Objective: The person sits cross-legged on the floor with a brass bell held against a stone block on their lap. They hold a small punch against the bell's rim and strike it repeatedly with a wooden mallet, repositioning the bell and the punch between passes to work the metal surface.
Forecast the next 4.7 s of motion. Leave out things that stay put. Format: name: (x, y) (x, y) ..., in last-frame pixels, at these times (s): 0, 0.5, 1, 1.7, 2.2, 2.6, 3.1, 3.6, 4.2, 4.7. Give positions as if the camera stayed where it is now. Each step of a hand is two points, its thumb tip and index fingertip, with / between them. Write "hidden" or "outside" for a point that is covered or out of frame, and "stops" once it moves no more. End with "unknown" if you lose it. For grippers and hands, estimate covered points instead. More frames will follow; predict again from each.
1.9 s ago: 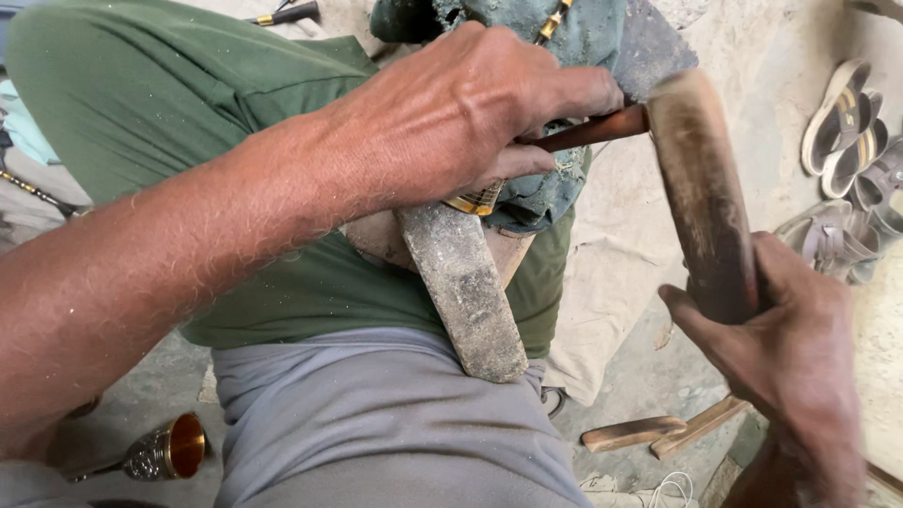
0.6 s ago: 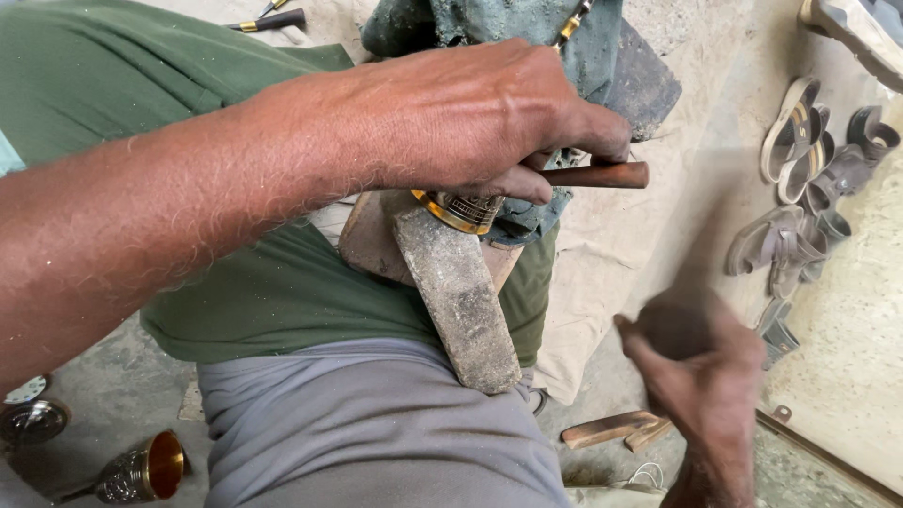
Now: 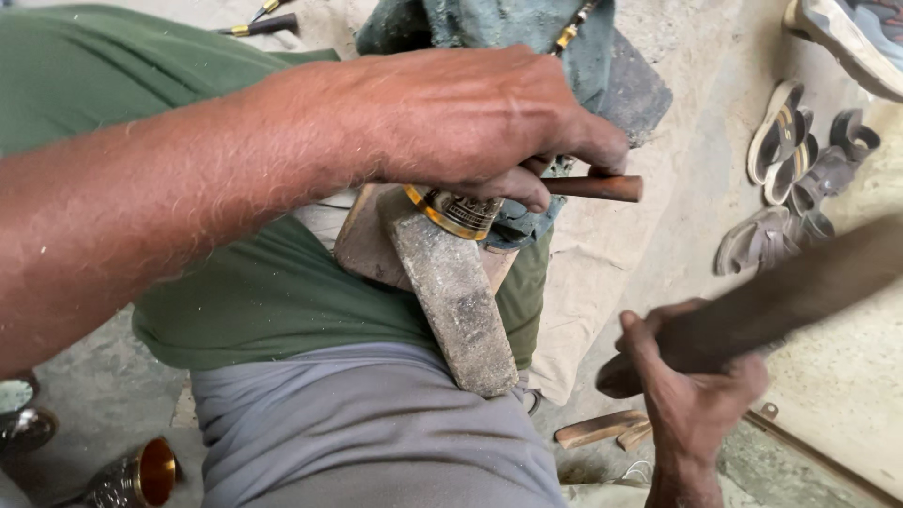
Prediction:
wooden mallet stick: (755, 313) (754, 330) (737, 319) (710, 301) (675, 304) (763, 238) (803, 243) (756, 254) (801, 301) (815, 329)
small brown punch: (588, 188) (588, 192) (587, 195) (587, 200) (607, 144) (594, 146) (596, 156) (595, 178) (590, 204) (586, 217)
engraved brass bell-shaped goblet: (459, 209) (453, 207) (454, 205) (450, 205) (457, 203) (462, 204) (457, 207) (454, 216) (452, 231) (450, 237)
left hand: (543, 218)/(618, 165) (544, 211)/(608, 167) (538, 206)/(590, 172) (536, 213)/(613, 183) (567, 193)/(646, 119) (580, 171)/(561, 133) (550, 189)/(603, 134) (549, 209)/(614, 151) (539, 239)/(621, 182) (539, 251)/(625, 207)
right hand: (626, 323)/(647, 314) (624, 320)/(649, 309) (622, 326)/(647, 318) (615, 334)/(637, 329) (583, 319)/(605, 305) (630, 304)/(664, 276) (684, 284)/(705, 272) (675, 295)/(693, 285) (673, 302)/(688, 294) (679, 320)/(699, 313)

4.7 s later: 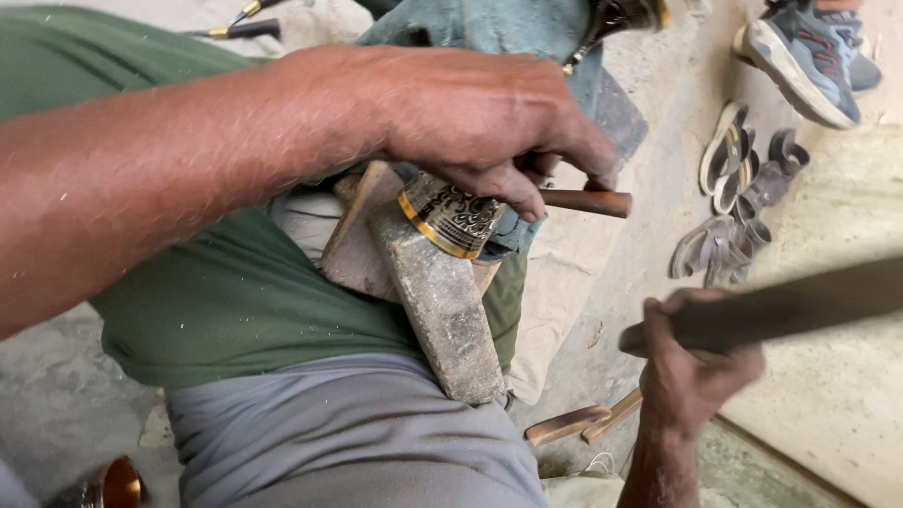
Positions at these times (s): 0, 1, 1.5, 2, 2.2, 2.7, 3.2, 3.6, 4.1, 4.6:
wooden mallet stick: (769, 310) (777, 346) (664, 282) (778, 336) (777, 350) (714, 302) (764, 363) (740, 247) (762, 250) (758, 296)
small brown punch: (581, 200) (581, 215) (582, 220) (586, 215) (582, 218) (583, 217) (617, 161) (593, 173) (589, 179) (582, 179)
engraved brass bell-shaped goblet: (454, 216) (457, 224) (460, 226) (463, 223) (462, 224) (466, 223) (479, 212) (470, 219) stops
left hand: (535, 232)/(617, 191) (528, 223)/(585, 200) (529, 245)/(592, 214) (536, 226)/(610, 208) (532, 232)/(596, 208) (533, 234)/(610, 213) (582, 196)/(673, 154) (549, 206)/(610, 152) (546, 211)/(608, 166) (536, 206)/(606, 165)
right hand: (651, 305)/(669, 299) (667, 313)/(700, 307) (659, 311)/(679, 301) (651, 318)/(690, 307) (654, 321)/(694, 310) (673, 307)/(695, 299) (666, 315)/(711, 314) (643, 287)/(667, 273) (676, 260)/(698, 256) (686, 272)/(727, 264)

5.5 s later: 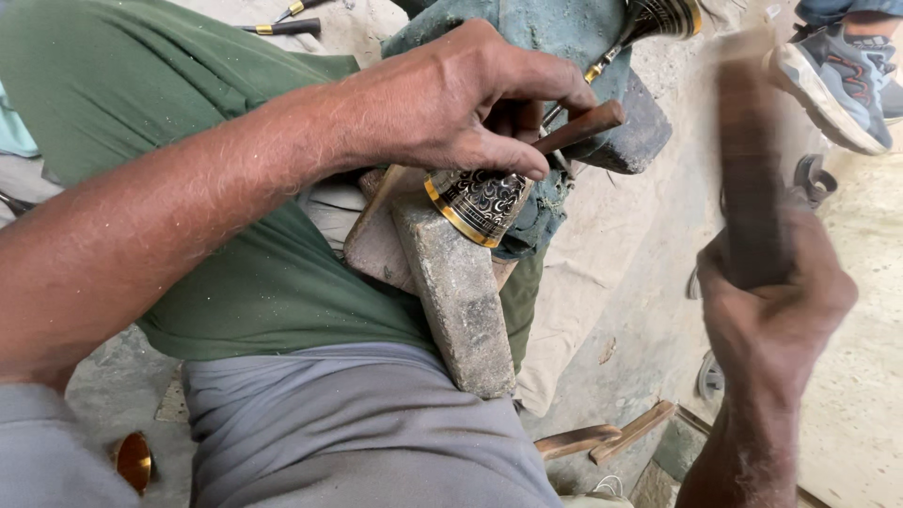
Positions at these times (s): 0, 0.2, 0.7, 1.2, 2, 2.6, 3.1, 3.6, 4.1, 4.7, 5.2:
wooden mallet stick: (751, 169) (811, 247) (838, 208) (797, 267) hidden hidden hidden (661, 370) stops
small brown punch: (576, 130) (572, 135) (566, 142) (542, 53) (473, 141) (601, 237) (554, 290) (591, 379) (590, 476) (567, 424) (569, 426)
engraved brass bell-shaped goblet: (481, 200) (479, 201) (478, 201) (482, 188) (502, 195) (662, 289) (604, 356) (619, 395) (635, 372) (644, 383) (636, 385)
rope loop: (560, 158) (560, 158) (560, 158) (560, 158) (560, 158) (560, 158) (556, 254) (594, 258) (648, 265) stops
left hand: (537, 172)/(581, 114) (541, 175)/(596, 116) (530, 178)/(587, 121) (510, 125)/(547, 36) (499, 238)/(480, 107) (627, 280)/(615, 191) (550, 294)/(579, 265) (628, 363)/(656, 328) (623, 478)/(637, 435) (616, 419)/(617, 394) (618, 422)/(619, 397)
right hand: (716, 246)/(741, 219) (725, 243)/(774, 210) (731, 231)/(765, 203) (716, 245)/(744, 232) (560, 265)/(575, 255) (653, 318)/(634, 224) (563, 380)/(615, 295) (606, 425)/(630, 336) (649, 402)/(633, 336) (660, 411)/(641, 341) (661, 419)/(634, 337)

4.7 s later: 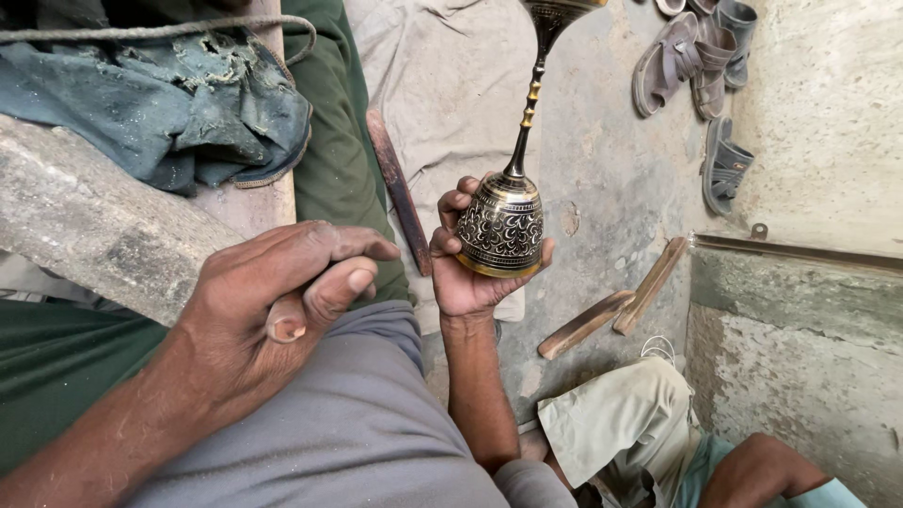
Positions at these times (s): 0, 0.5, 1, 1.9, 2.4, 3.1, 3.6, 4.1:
small brown punch: (286, 320) (292, 323) (314, 325) (204, 279) outside outside outside outside
engraved brass bell-shaped goblet: (501, 223) (486, 230) (465, 241) (417, 263) (147, 328) outside outside outside
long grey stone block: (106, 219) (106, 219) (106, 219) (106, 219) (122, 223) (142, 230) hidden hidden
left hand: (368, 283)/(376, 251) (370, 285)/(378, 253) (375, 290)/(383, 264) (272, 225)/(243, 122) outside unknown
right hand: (554, 246)/(498, 178) (550, 255)/(486, 176) (532, 265)/(460, 180) (475, 292)/(406, 183) (361, 330)/(322, 172) (262, 277)/(234, 234) (263, 229)/(262, 210) (248, 227)/(258, 222)

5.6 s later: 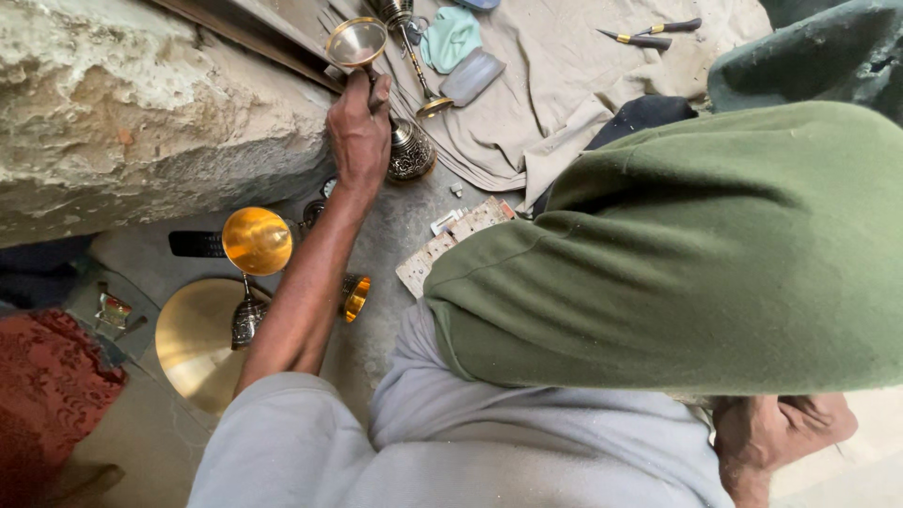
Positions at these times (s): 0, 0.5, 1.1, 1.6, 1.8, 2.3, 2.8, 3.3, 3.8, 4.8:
small brown punch: (378, 96) (379, 91) (380, 132) (473, 157) (448, 89) (478, 8) outside outside (708, 132) (883, 145)
engraved brass bell-shaped goblet: (404, 150) (415, 161) (386, 143) (383, 141) (383, 141) (383, 141) hidden hidden hidden hidden
smooth brass bell-shaped goblet: (395, 14) (395, 14) (395, 14) (395, 14) (395, 14) outside hidden outside outside (859, 453)
long grey stone block: hidden hidden hidden hidden hidden (702, 370) (836, 337) stops
rope loop: (813, 166) (813, 166) (813, 166) (813, 166) (813, 166) (813, 166) (813, 166) (813, 166) (813, 166) outside
left hand: (391, 73)/(373, 73) (401, 61)/(377, 87) (384, 111)/(373, 96) (480, 138)/(459, 116) (455, 107)/(446, 61) outside unknown
right hand: (770, 362)/(762, 391) (771, 374)/(766, 400) (772, 367)/(772, 398) (773, 365)/(766, 401) (770, 369)/(763, 405) (737, 352)/(739, 337) (786, 371)/(887, 340) (833, 420)/(892, 326) outside/(887, 354) outside/(761, 317)

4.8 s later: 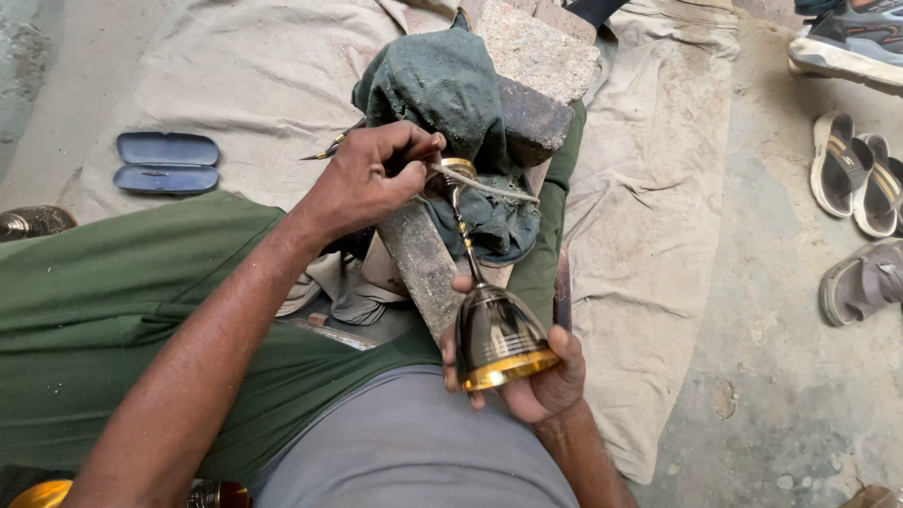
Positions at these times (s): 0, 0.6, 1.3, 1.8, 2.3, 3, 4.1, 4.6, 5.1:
small brown punch: (420, 151) (402, 258) (366, 190) (380, 149) (414, 190) (438, 222) (421, 218) (389, 208) (417, 244)
smooth brass bell-shaped goblet: (499, 336) (416, 315) (376, 272) (365, 230) (395, 265) (405, 293) (390, 306) (378, 294) (405, 328)
torn blue-green cloth: (444, 120) (444, 120) (446, 129) (438, 143) (426, 203) (491, 157) (467, 202) (455, 206) (468, 189)
rope loop: (477, 183) (429, 165) stops
left hand: (424, 166)/(434, 158) (408, 271)/(427, 273) (376, 209)/(398, 222) (379, 164)/(404, 183) (422, 214)/(423, 228) (440, 237)/(410, 248) (426, 233)/(398, 249) (405, 225)/(399, 247) (431, 255)/(425, 277)
right hand: (568, 332)/(457, 283) (412, 343)/(439, 238) (464, 218)/(455, 205) (443, 266)/(442, 237) (441, 329)/(442, 306) (587, 172)/(582, 194) (508, 167)/(475, 86) (488, 177)/(507, 132) (506, 108)/(511, 108)

